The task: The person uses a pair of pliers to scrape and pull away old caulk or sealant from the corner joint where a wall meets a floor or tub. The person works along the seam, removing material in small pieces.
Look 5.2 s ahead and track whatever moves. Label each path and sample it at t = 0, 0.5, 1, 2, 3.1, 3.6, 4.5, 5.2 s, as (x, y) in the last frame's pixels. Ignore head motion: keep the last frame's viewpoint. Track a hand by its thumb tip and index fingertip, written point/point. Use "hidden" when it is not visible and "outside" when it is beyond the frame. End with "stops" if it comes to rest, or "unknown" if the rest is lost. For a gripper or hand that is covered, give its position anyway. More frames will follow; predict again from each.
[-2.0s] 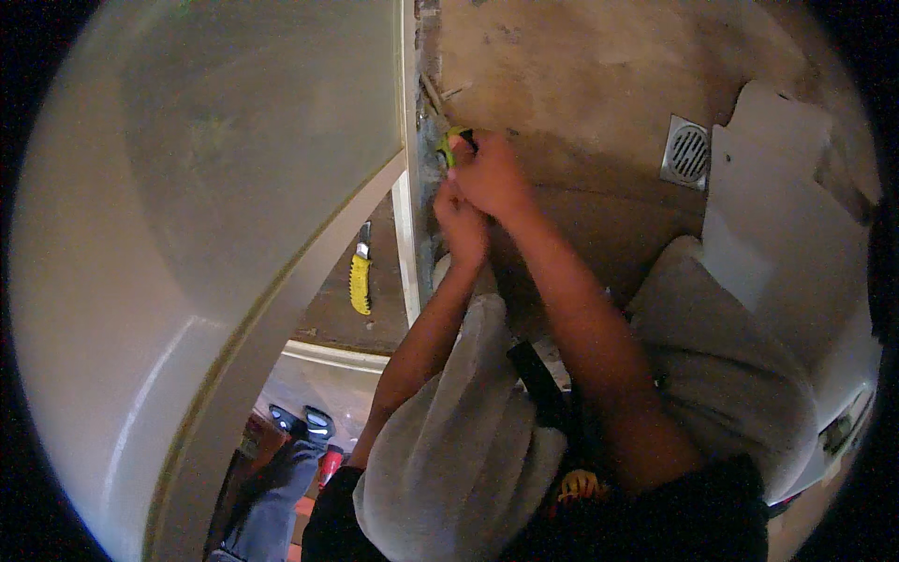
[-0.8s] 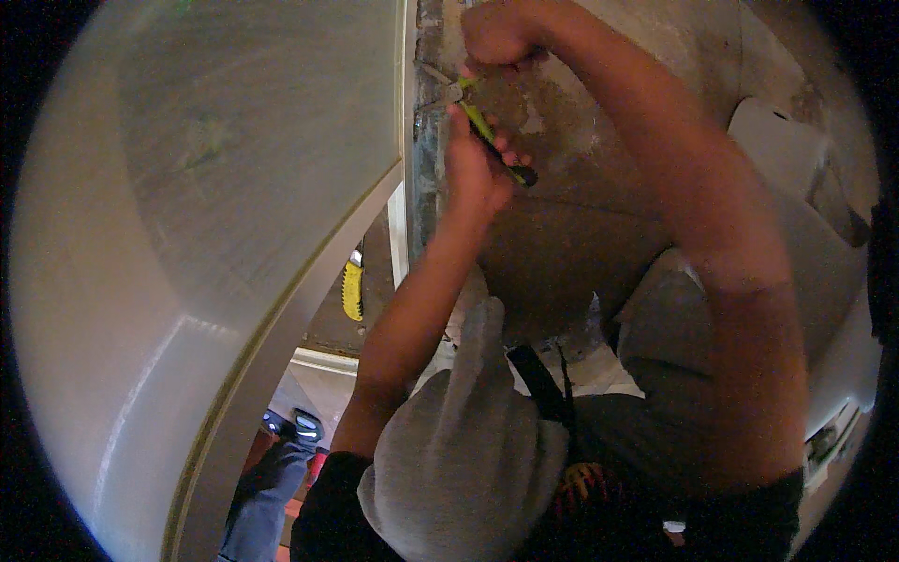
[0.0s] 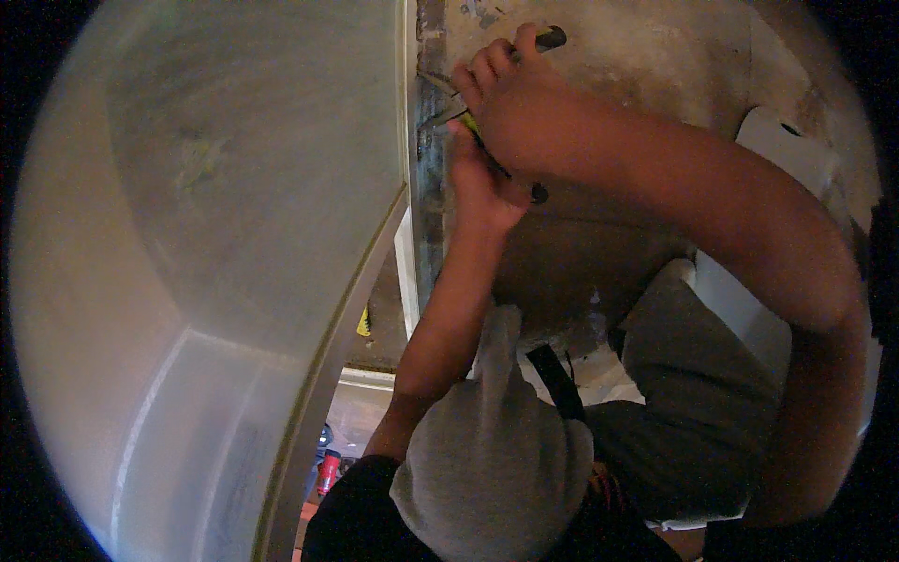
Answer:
needle-nose pliers with green and black handles: (471, 118) (492, 101) (469, 92) (478, 107) (475, 113) (469, 100) (474, 140) (487, 129)
left hand: (452, 122)/(499, 103) (481, 118)/(516, 100) (445, 111)/(487, 83) (456, 99)/(493, 77) (440, 95)/(490, 73) (466, 106)/(506, 90) (481, 127)/(514, 116) (505, 139)/(514, 133)
right hand: (507, 159)/(465, 67) (488, 126)/(484, 74) (495, 123)/(500, 77) (534, 152)/(499, 68) (530, 142)/(489, 85) (498, 109)/(494, 85) (523, 176)/(511, 132) (505, 170)/(511, 126)

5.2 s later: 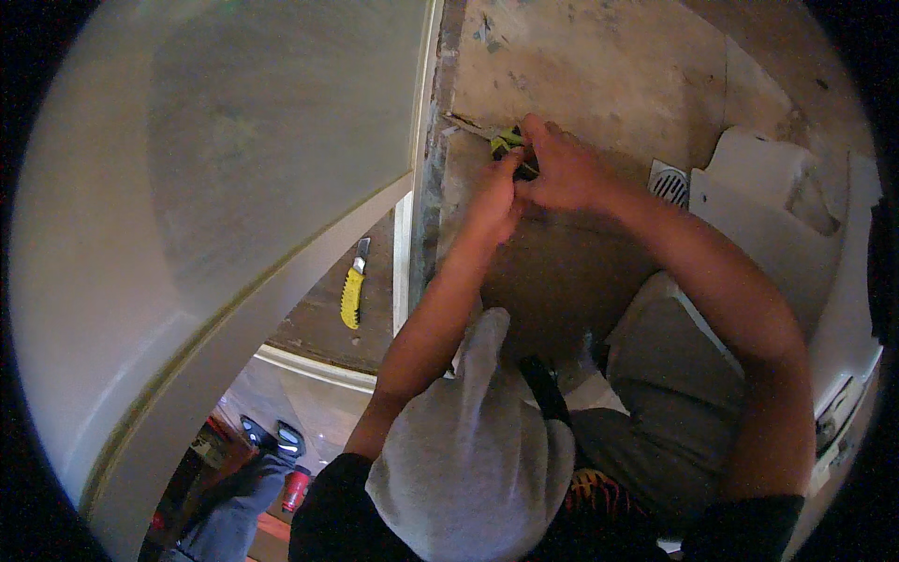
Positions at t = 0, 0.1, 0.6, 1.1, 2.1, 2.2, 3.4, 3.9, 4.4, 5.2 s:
needle-nose pliers with green and black handles: (507, 143) (504, 141) (502, 145) (476, 135) (486, 132) (484, 132) (513, 153) (502, 152) (497, 147) (502, 142)
left hand: (522, 154)/(531, 151) (512, 147)/(528, 148) (496, 161)/(507, 188) (464, 142)/(497, 151) (477, 130)/(519, 119) (477, 131)/(518, 118) (533, 141)/(561, 141) (502, 171)/(513, 167) (504, 180)/(503, 171) (460, 333)/(457, 336)
right hand: (519, 183)/(530, 144) (518, 180)/(526, 141) (540, 139)/(540, 123) (503, 131)/(499, 114) (497, 140)/(500, 107) (497, 141)/(498, 108) (539, 188)/(541, 147) (529, 182)/(513, 171) (518, 162)/(502, 171) (522, 145)/(535, 155)

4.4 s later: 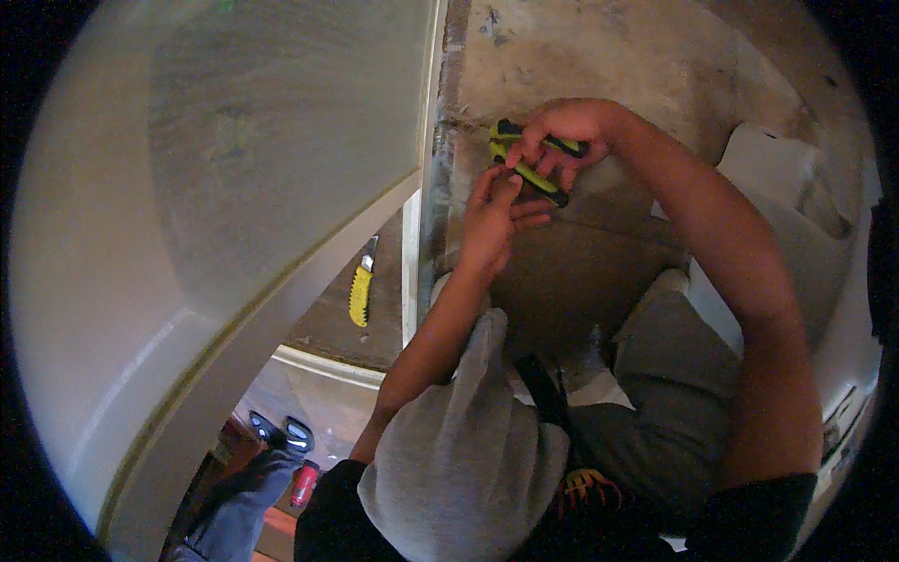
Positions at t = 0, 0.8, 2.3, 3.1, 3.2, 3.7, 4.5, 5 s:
needle-nose pliers with green and black handles: (506, 142) (512, 138) (495, 161) (468, 180) (465, 182) (461, 182) (504, 128) (470, 198)
left hand: (513, 176)/(513, 166) (471, 329)/(468, 332) (475, 323)/(471, 327) (463, 320)/(460, 323) (461, 322)/(458, 324) (454, 324)/(452, 326) (467, 244)/(480, 250) (467, 229)/(480, 253)
right hand: (528, 157)/(512, 166) (531, 141)/(544, 151) (482, 164)/(498, 200) (462, 180)/(467, 196) (458, 183)/(464, 208) (449, 181)/(454, 204) (485, 138)/(475, 153) (460, 228)/(451, 223)

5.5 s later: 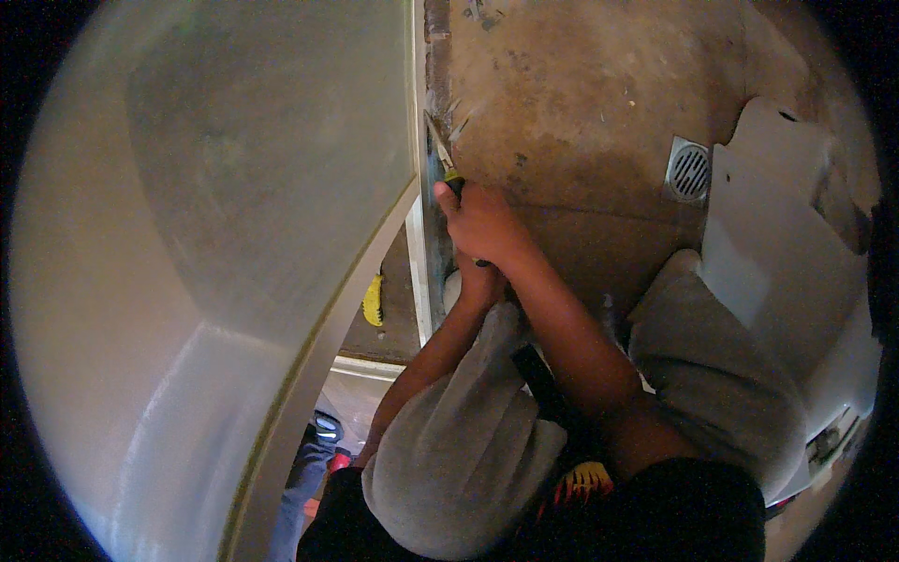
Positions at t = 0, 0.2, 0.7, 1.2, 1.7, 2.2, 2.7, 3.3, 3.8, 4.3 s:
needle-nose pliers with green and black handles: (452, 178) (448, 179) (461, 178) (453, 175) (461, 176) (462, 167) (440, 107) (488, 170) (488, 128) (485, 117)
left hand: (505, 237)/(494, 223) (504, 244)/(500, 222) (465, 225)/(504, 211) (428, 231)/(492, 208) (442, 227)/(489, 208) (471, 218)/(511, 200) (456, 163)/(477, 154) (494, 226)/(499, 210) (486, 168)/(501, 180) (499, 123)/(524, 135)
right hand: (434, 185)/(459, 208) (431, 189)/(464, 212) (451, 202)/(475, 186) (450, 218)/(470, 178) (458, 211)/(487, 178) (461, 198)/(473, 175) (429, 135)/(437, 125) (495, 210)/(492, 202) (513, 123)/(515, 111) (531, 135)/(493, 73)

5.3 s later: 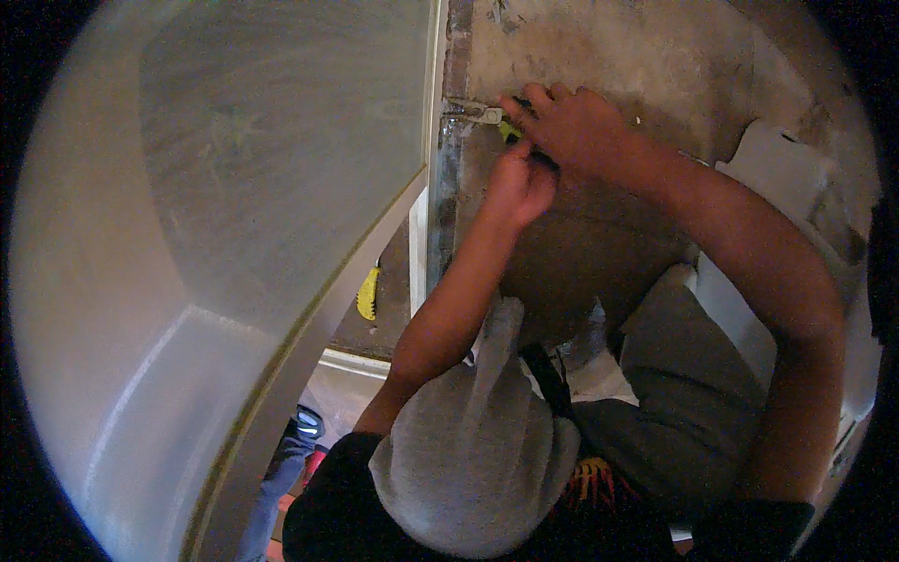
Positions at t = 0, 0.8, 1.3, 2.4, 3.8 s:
needle-nose pliers with green and black handles: (508, 122) (499, 118) (492, 113) (513, 117) (512, 124)
left hand: (532, 128)/(553, 116) (518, 126)/(546, 119) (511, 125)/(537, 109) (494, 93)/(527, 110) (506, 130)/(527, 123)
right hand: (557, 149)/(507, 95) (543, 140)/(513, 94) (517, 130)/(511, 99) (533, 136)/(525, 145) (558, 163)/(539, 138)

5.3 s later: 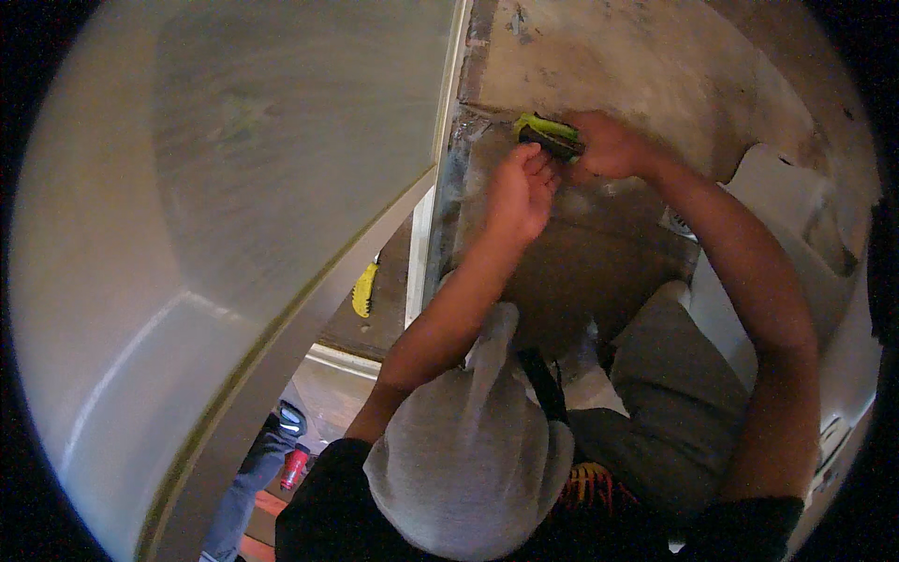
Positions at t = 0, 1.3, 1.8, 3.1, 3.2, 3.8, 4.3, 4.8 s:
needle-nose pliers with green and black handles: (530, 128) (528, 132) (529, 127) (525, 149) (523, 139) (524, 140) (508, 160) (477, 174)
left hand: (535, 141)/(542, 140) (540, 137)/(550, 143) (538, 113)/(555, 123) (535, 151)/(543, 151) (533, 146)/(541, 146) (526, 144)/(538, 147) (515, 167)/(507, 176) (474, 223)/(466, 188)
right hand: (575, 174)/(567, 140) (574, 177)/(579, 172) (571, 150)/(571, 160) (552, 191)/(539, 166) (555, 178)/(536, 157) (538, 172)/(550, 169) (497, 172)/(505, 204) (463, 174)/(462, 197)

